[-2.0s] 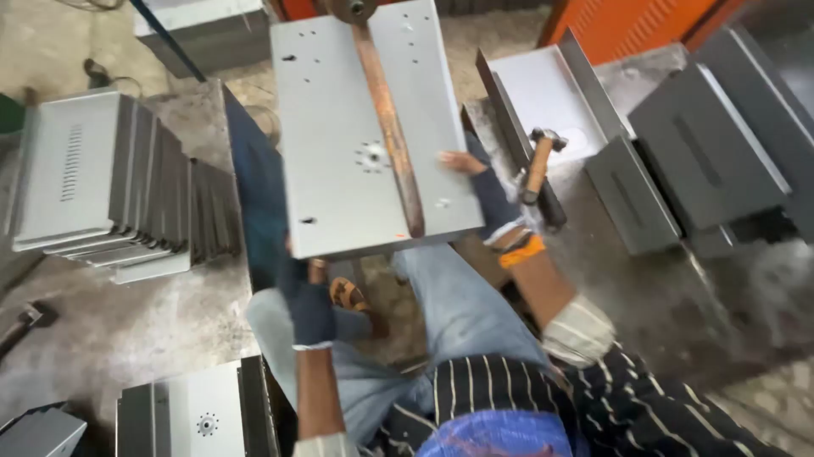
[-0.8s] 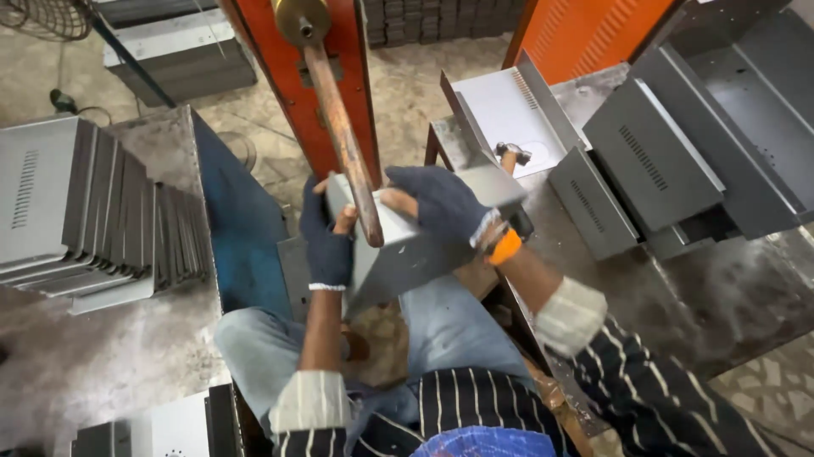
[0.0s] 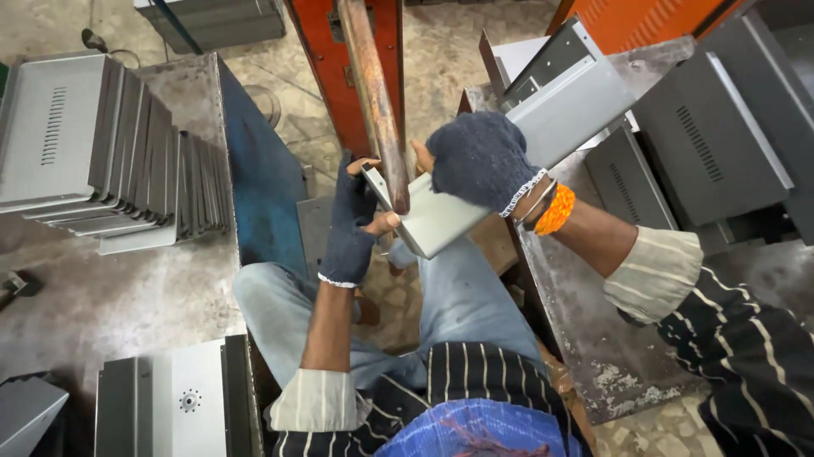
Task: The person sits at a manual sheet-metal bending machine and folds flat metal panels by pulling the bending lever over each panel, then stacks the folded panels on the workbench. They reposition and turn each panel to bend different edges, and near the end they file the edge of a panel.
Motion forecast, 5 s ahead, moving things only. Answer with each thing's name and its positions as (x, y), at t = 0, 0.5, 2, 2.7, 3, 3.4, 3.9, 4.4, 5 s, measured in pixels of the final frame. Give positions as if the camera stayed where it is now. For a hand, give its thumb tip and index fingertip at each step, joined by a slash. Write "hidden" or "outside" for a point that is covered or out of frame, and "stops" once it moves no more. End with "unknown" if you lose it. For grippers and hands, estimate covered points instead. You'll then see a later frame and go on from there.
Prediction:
grey sheet-metal box with vented ends: (499, 146) (496, 142) (425, 261) (287, 173) (283, 173) (285, 167) (291, 169) (304, 160) (305, 169)
left hand: (401, 219)/(376, 165) (399, 220)/(373, 170) (322, 240)/(332, 245) (354, 141)/(333, 160) (354, 144)/(331, 160) (354, 139)/(333, 162) (356, 143)/(337, 147) (366, 129)/(348, 133) (365, 138)/(350, 144)
right hand: (420, 158)/(447, 171) (412, 157)/(440, 168) (530, 208)/(501, 199) (419, 222)/(434, 154) (420, 219)/(431, 156) (416, 219)/(433, 151) (431, 208)/(435, 157) (442, 176)/(442, 133) (443, 182)/(439, 145)

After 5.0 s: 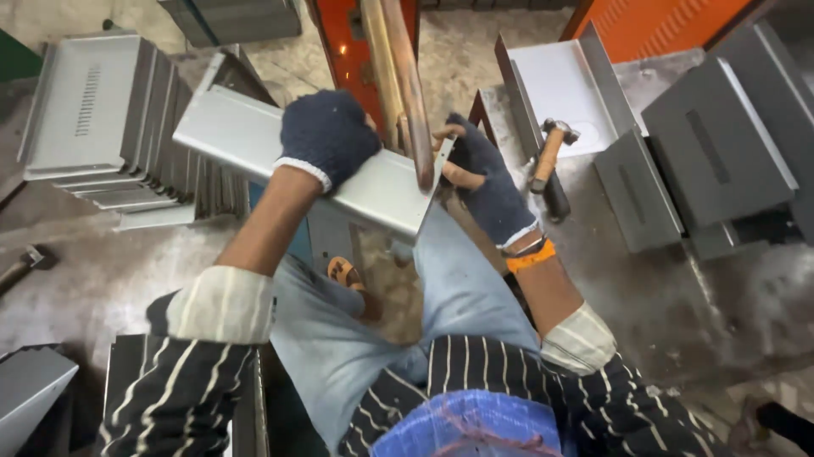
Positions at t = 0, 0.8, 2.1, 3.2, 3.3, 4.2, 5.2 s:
grey sheet-metal box with vented ends: (312, 152) outside hidden hidden hidden hidden hidden
grey folded chassis with a ring of holes: (127, 374) hidden (169, 419) outside outside (503, 158) (464, 144)
grey vented end panel: (86, 104) (86, 104) (86, 104) (86, 104) (86, 104) (86, 104) (257, 182)
left hand: (370, 126)/(356, 131) outside (267, 327)/(244, 315) (191, 288)/(135, 298) (156, 319)/(53, 373) (454, 252)/(453, 235) (262, 217)/(283, 204)
right hand: (443, 169)/(441, 135) (690, 131)/(680, 151) (332, 292)/(333, 284) (239, 306)/(282, 182) (242, 281)/(336, 137) (475, 235)/(477, 213) (460, 228)/(459, 214)

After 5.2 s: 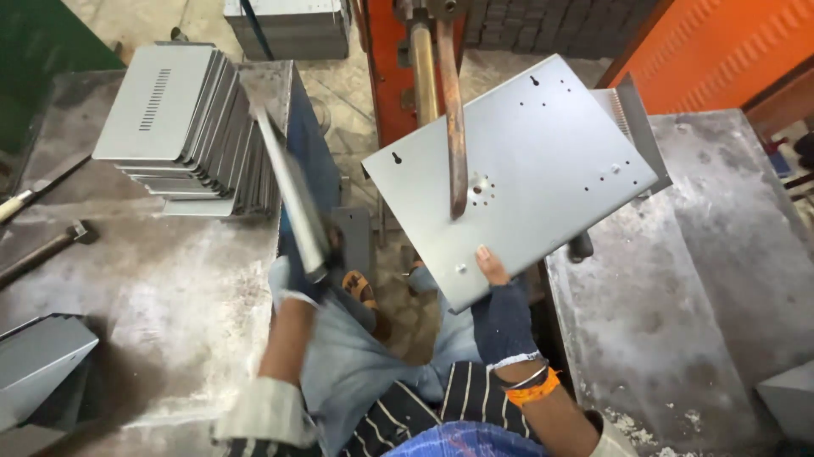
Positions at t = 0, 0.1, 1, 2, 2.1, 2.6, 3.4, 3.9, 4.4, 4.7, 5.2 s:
grey folded chassis with a ring of holes: (509, 178) (510, 181) (513, 186) (507, 183) (508, 183) (502, 172) (508, 117) (513, 119) (500, 140) (497, 150) (515, 134)
grey vented end panel: (293, 190) (326, 242) (400, 247) (398, 248) (401, 250) (400, 236) (413, 157) (412, 162) (446, 236) (488, 245) (504, 231)
left hand: (292, 224)/(313, 215) (325, 255)/(344, 249) (386, 253)/(422, 276) (380, 257)/(417, 275) (385, 251)/(422, 267) (399, 255)/(422, 239) (459, 238)/(402, 171) (454, 246)/(405, 179) (421, 243)/(387, 197) (403, 218)/(411, 192) (422, 210)/(433, 190)
right hand: (483, 261)/(484, 247) (484, 258)/(484, 245) (484, 264)/(481, 252) (480, 263)/(479, 251) (481, 265)/(479, 254) (486, 262)/(482, 248) (487, 186)/(479, 184) (487, 194)/(480, 184) (528, 213)/(526, 204) (566, 194)/(555, 178) (588, 193)/(569, 187)

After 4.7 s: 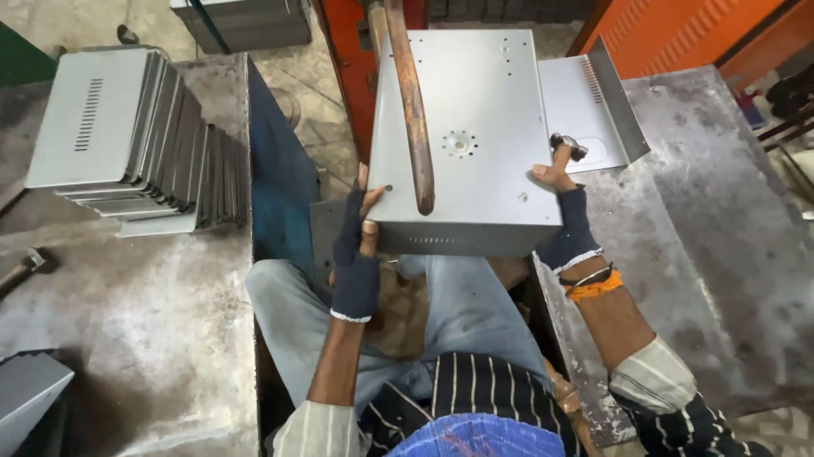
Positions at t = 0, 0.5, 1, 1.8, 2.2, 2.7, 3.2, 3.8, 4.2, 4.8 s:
grey folded chassis with a ring of holes: (463, 133) (481, 114) (481, 115) (487, 106) (485, 99) (434, 112) (395, 111) (423, 116) (445, 182) (466, 187)
grey vented end panel: (460, 239) (478, 225) (482, 224) (504, 206) (503, 213) (449, 228) (398, 231) (416, 231) (386, 226) (400, 214)
left hand: (371, 217)/(378, 188) (391, 207)/(401, 183) (394, 208)/(403, 195) (413, 221)/(406, 192) (411, 223)/(400, 188) (368, 237)/(354, 212) (315, 233)/(309, 216) (347, 219)/(332, 201) (390, 192)/(352, 185) (412, 173)/(381, 142)
right hand: (539, 171)/(527, 154) (562, 165)/(543, 160) (561, 165)/(541, 158) (569, 132)/(542, 131) (567, 141)/(533, 138) (528, 160)/(512, 157) (480, 164)/(469, 161) (500, 190)/(497, 180) (490, 193)/(505, 177) (444, 136)/(456, 144)

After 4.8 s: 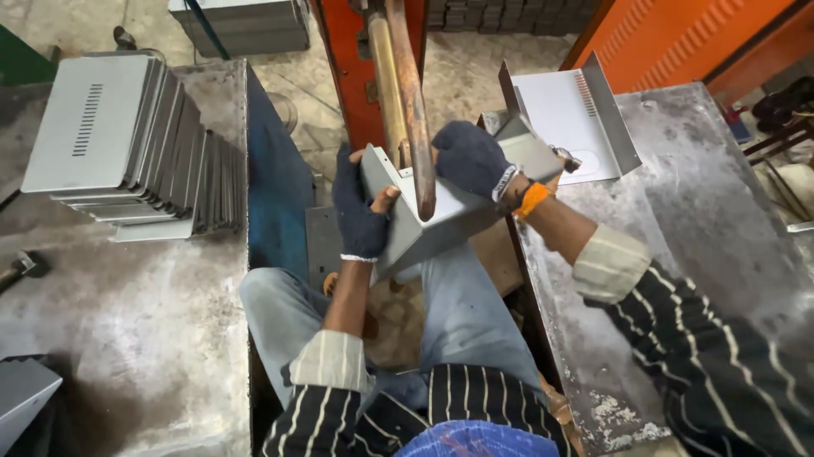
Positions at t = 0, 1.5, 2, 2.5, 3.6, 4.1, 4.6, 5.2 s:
grey folded chassis with a ring of holes: (452, 197) (486, 148) (480, 151) (481, 213) (314, 178) (308, 168) (303, 168) (302, 161)
grey vented end panel: (385, 222) (392, 210) (390, 221) (391, 260) hidden hidden hidden hidden
left hand: (397, 182)/(367, 151) (401, 204)/(376, 159) (373, 207)/(375, 174) (321, 219)/(356, 195) (386, 156)/(356, 172) (368, 154)/(346, 175) (371, 154)/(349, 169) (377, 152)/(358, 160)
right hand: (430, 146)/(442, 154) (438, 157)/(448, 157) (436, 166)/(448, 164) (430, 208)/(451, 214) (430, 235)/(444, 163) (425, 232)/(435, 173) (420, 230)/(434, 173) (427, 221)/(440, 169)

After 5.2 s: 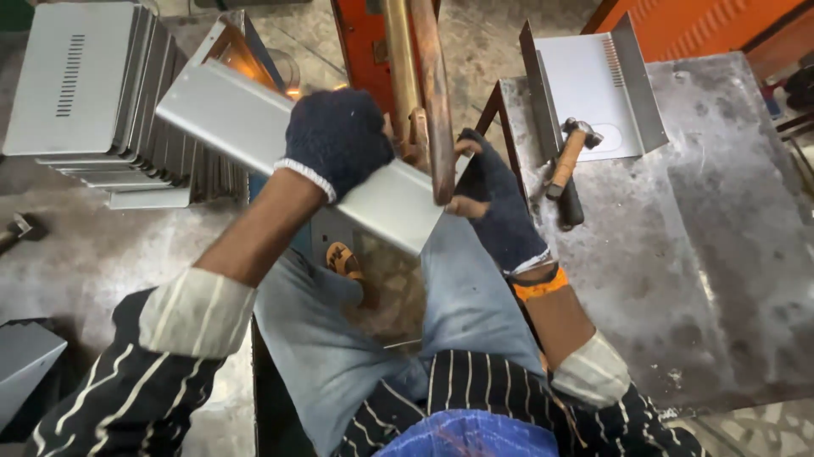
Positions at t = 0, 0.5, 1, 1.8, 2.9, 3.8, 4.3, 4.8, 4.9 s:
grey folded chassis with a ring of holes: (305, 146) (330, 128) (332, 151) (483, 336) (805, 199) (619, 244) (619, 244) hidden hidden
grey folded panel with angled corners: (28, 355) (28, 355) (28, 355) hidden hidden outside outside outside outside
left hand: (389, 127)/(368, 135) (403, 125)/(391, 119) (403, 136)/(386, 138) (555, 281)/(515, 306) (604, 293)/(603, 269) (62, 378)/outside (26, 413)/outside outside outside
right hand: (441, 204)/(457, 148) (472, 165)/(474, 126) (469, 189)/(474, 144) (614, 224)/(576, 222) (687, 194)/(705, 189) (261, 346)/(257, 332) (166, 393)/(158, 372) (61, 442)/(72, 398) (47, 449)/(67, 394)

